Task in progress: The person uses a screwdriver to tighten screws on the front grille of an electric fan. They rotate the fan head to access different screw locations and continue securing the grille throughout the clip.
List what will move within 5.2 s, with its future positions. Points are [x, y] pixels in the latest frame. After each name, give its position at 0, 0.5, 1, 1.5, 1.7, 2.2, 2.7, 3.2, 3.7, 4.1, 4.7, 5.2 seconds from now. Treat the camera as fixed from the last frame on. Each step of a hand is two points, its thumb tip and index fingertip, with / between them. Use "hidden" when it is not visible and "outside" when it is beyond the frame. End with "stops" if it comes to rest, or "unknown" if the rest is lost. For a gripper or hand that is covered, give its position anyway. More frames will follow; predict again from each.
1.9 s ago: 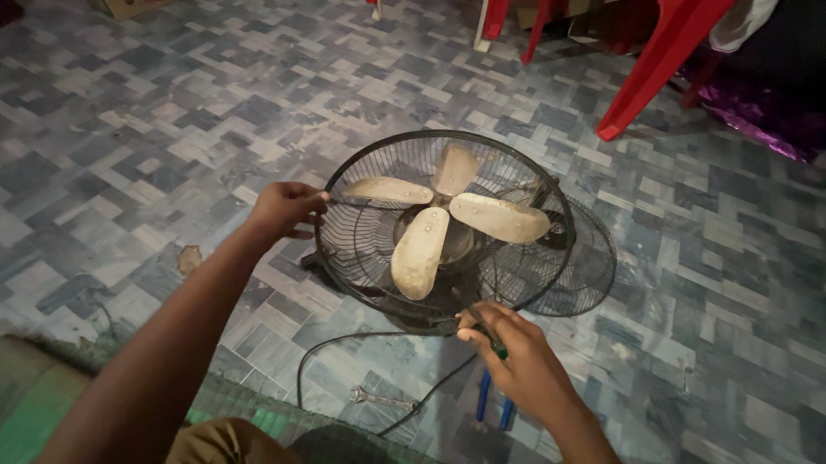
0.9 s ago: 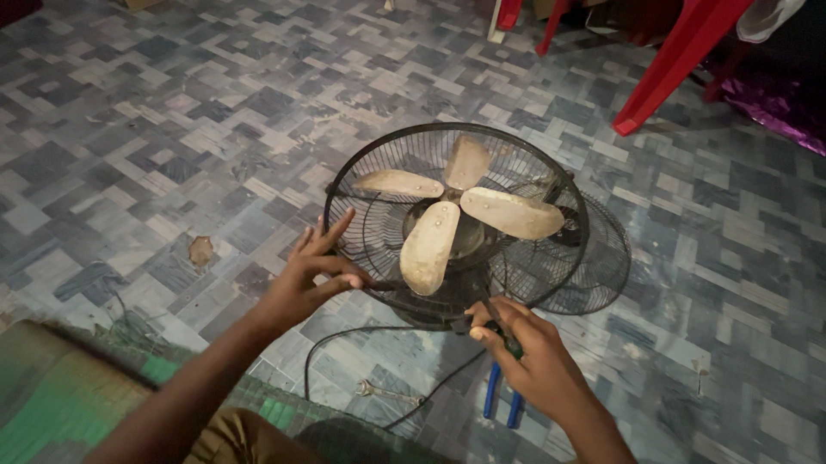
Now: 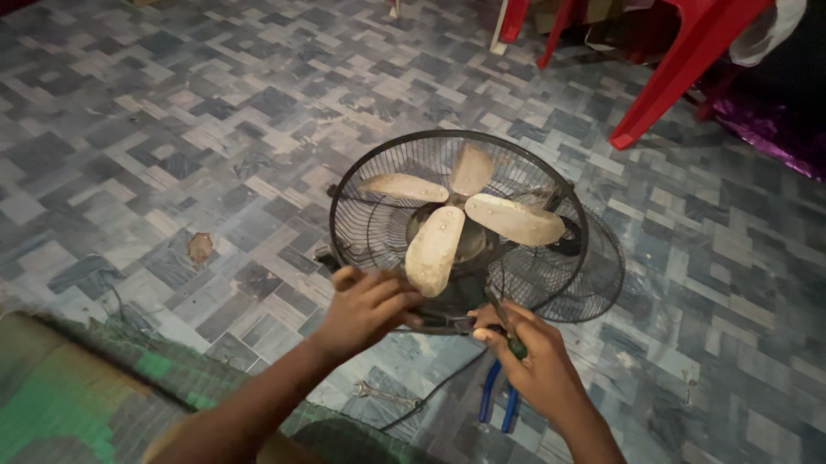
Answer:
green-handled screwdriver: [511, 334] [517, 336] [515, 340] [516, 340] [517, 336] [515, 335] [515, 335] [515, 340] [517, 342] [520, 337] [536, 327] [531, 320]
left hand: [417, 319]/[417, 296] [422, 325]/[404, 308] [422, 324]/[430, 302] [426, 322]/[423, 303] [413, 320]/[425, 303] [412, 323]/[422, 304] [423, 316]/[423, 300] [429, 330]/[429, 306] [440, 327]/[420, 309] [445, 329]/[430, 306] [446, 325]/[439, 305] [450, 326]/[447, 305]
right hand: [482, 334]/[481, 318] [484, 336]/[482, 322] [484, 336]/[484, 313] [485, 338]/[482, 318] [484, 333]/[483, 318] [484, 336]/[481, 319] [483, 332]/[484, 319] [482, 337]/[484, 322] [484, 336]/[485, 323] [483, 334]/[489, 320] [484, 331]/[510, 299] [480, 335]/[500, 300]

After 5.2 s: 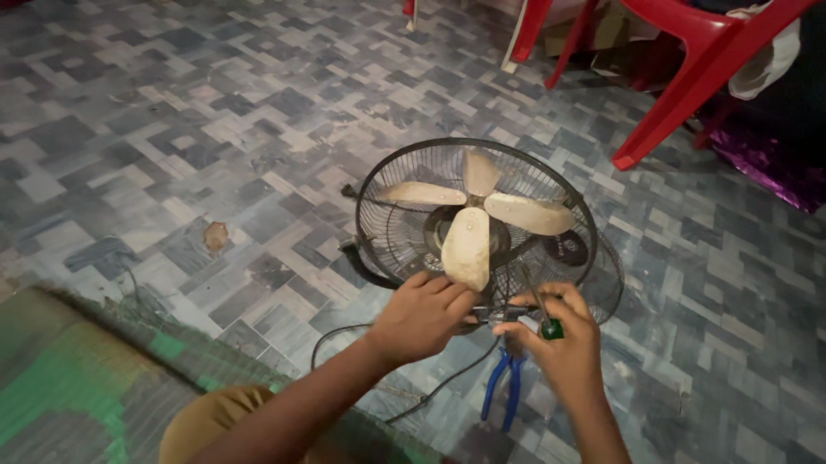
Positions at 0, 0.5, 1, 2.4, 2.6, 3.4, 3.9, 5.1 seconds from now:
green-handled screwdriver: [547, 320] [554, 317] [558, 307] [572, 310] [580, 299] [599, 315] [587, 317] [521, 358]
left hand: [470, 322]/[468, 301] [494, 339]/[495, 301] [503, 335]/[495, 302] [536, 323]/[517, 305] [547, 318]/[526, 298] [553, 304]/[531, 288] [549, 314]/[525, 298] [432, 338]/[423, 306]
right hand: [498, 331]/[519, 300] [506, 328]/[523, 298] [514, 315]/[523, 296] [544, 284]/[550, 307] [552, 278]/[560, 296] [569, 295]/[565, 291] [560, 299]/[556, 298] [516, 363]/[514, 344]

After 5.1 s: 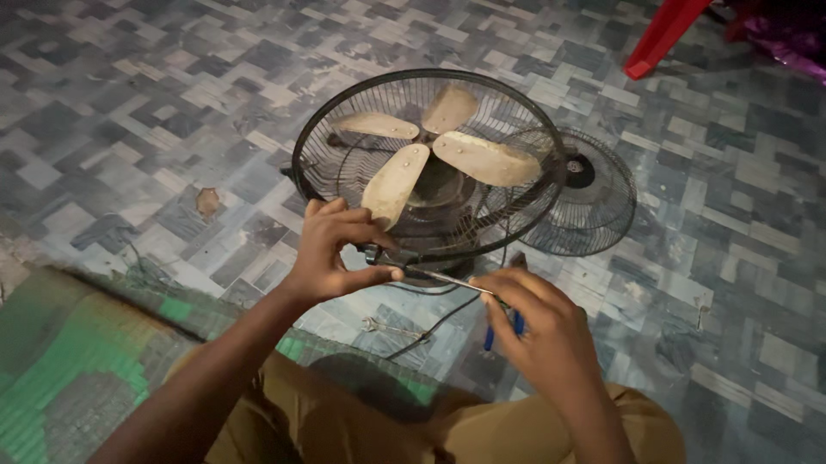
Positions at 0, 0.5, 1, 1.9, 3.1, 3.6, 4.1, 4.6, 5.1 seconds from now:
black electric fan with cream blades: [429, 164] [429, 163] [427, 165] [427, 166] [428, 161] [433, 163] [452, 163] [453, 162] [442, 163]
green-handled screwdriver: [488, 294] [484, 299] [480, 285] [485, 305] [493, 289] [498, 304] [514, 303] [500, 297] [494, 276]
left hand: [397, 283]/[388, 251] [396, 284]/[387, 252] [400, 286]/[385, 253] [399, 288]/[388, 251] [393, 283]/[382, 251] [388, 285]/[377, 252] [375, 291]/[377, 248] [380, 290]/[383, 251] [387, 283]/[381, 248]
right hand: [482, 299]/[480, 280] [474, 309]/[478, 293] [488, 295]/[494, 286] [489, 337]/[477, 297] [506, 314]/[510, 282] [520, 330]/[518, 289] [538, 326]/[534, 290] [522, 321]/[519, 285] [515, 295]/[511, 270]

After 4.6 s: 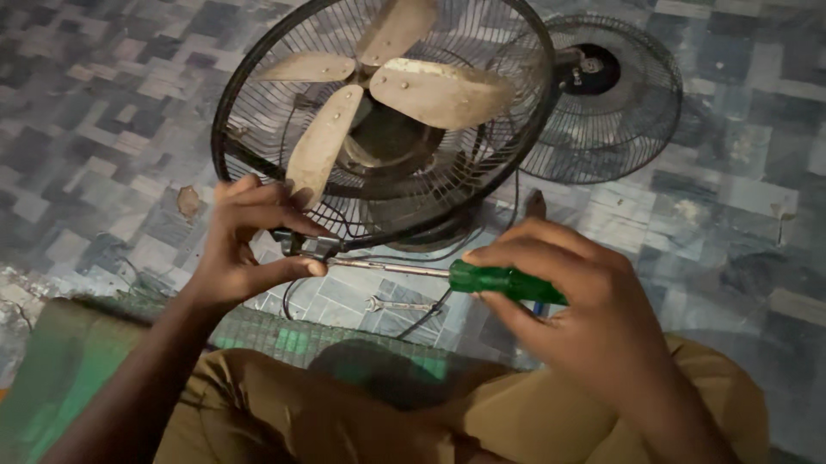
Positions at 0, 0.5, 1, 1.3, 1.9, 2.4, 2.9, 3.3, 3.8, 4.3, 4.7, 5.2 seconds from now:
black electric fan with cream blades: [383, 110] [366, 115] [339, 124] [328, 114] [331, 105] [346, 103] [351, 102] [366, 98] [397, 94] [372, 126] [388, 121] [375, 132]
green-handled screwdriver: [452, 275] [444, 249] [428, 235] [488, 209] [585, 204] [510, 169] [465, 205] [465, 212] [547, 191] [599, 35] [594, 17] [595, 17]
left hand: [323, 282]/[321, 235] [330, 273]/[320, 232] [330, 269]/[319, 232] [377, 253]/[360, 218] [458, 207]/[427, 192] [435, 238]/[422, 188] [410, 231]/[423, 186] [239, 115]/[227, 109] [292, 147]/[295, 149] [367, 247]/[348, 250] [299, 239]/[282, 263] [522, 66]/[514, 11]
right hand: [485, 300]/[471, 257] [470, 270]/[464, 237] [441, 257]/[454, 204] [502, 229]/[516, 191] [541, 206]/[557, 194] [471, 184]/[491, 170] [438, 215]/[492, 173] [442, 217]/[497, 177] [514, 189]/[543, 145] [544, 79]/[540, 25] [541, 68]/[533, 21] [543, 72]/[538, 24]

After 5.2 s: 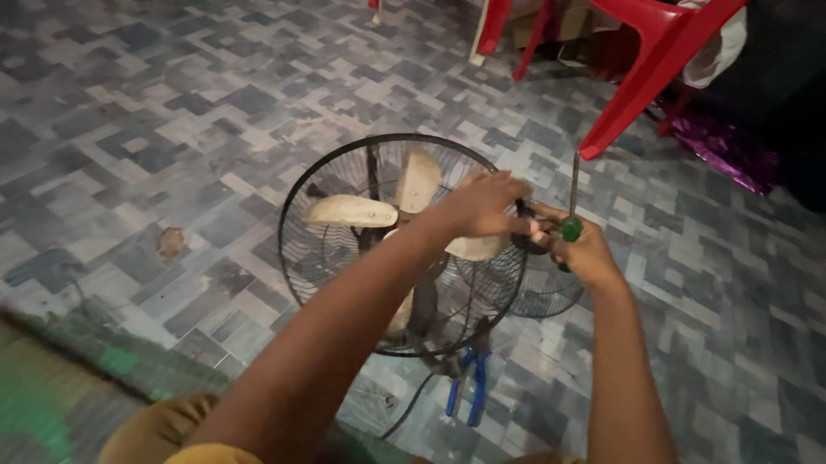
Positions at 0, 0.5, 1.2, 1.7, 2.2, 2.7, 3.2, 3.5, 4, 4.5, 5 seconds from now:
green-handled screwdriver: [572, 219] [578, 221] [552, 288] [552, 308] [549, 300] [550, 296] [543, 301] [548, 296] [539, 301] [545, 293] [551, 297]
right hand: [535, 239]/[535, 209] [535, 239]/[537, 217] [556, 306]/[555, 300] [553, 327]/[558, 323] [551, 318]/[547, 312] [551, 310]/[550, 313] [545, 312]/[539, 316] [566, 299]/[534, 299] [544, 298]/[528, 304] [531, 305]/[542, 300] [570, 300]/[539, 301]

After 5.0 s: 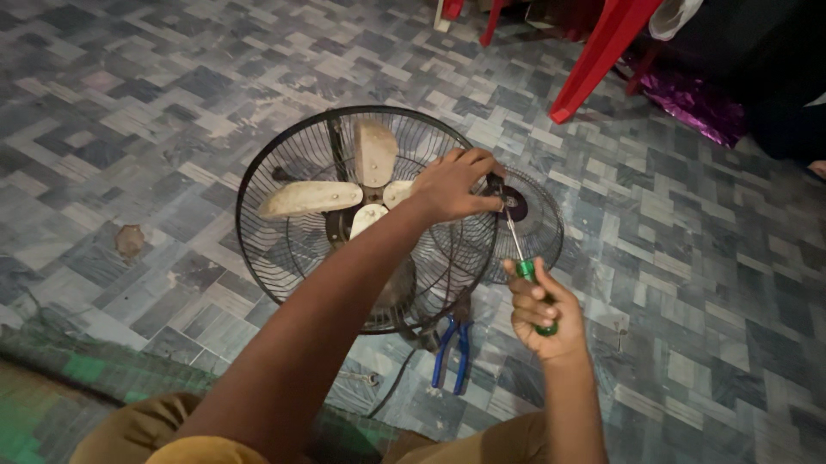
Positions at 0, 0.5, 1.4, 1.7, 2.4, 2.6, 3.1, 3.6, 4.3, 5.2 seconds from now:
right hand: [541, 263]/[511, 266] [511, 273]/[524, 261] [513, 262]/[523, 261] [514, 274]/[534, 249] [541, 255]/[512, 261] [516, 269]/[513, 271] [516, 266]/[520, 270] [509, 271]/[517, 276] [526, 261]/[501, 275] [527, 268]/[512, 276]

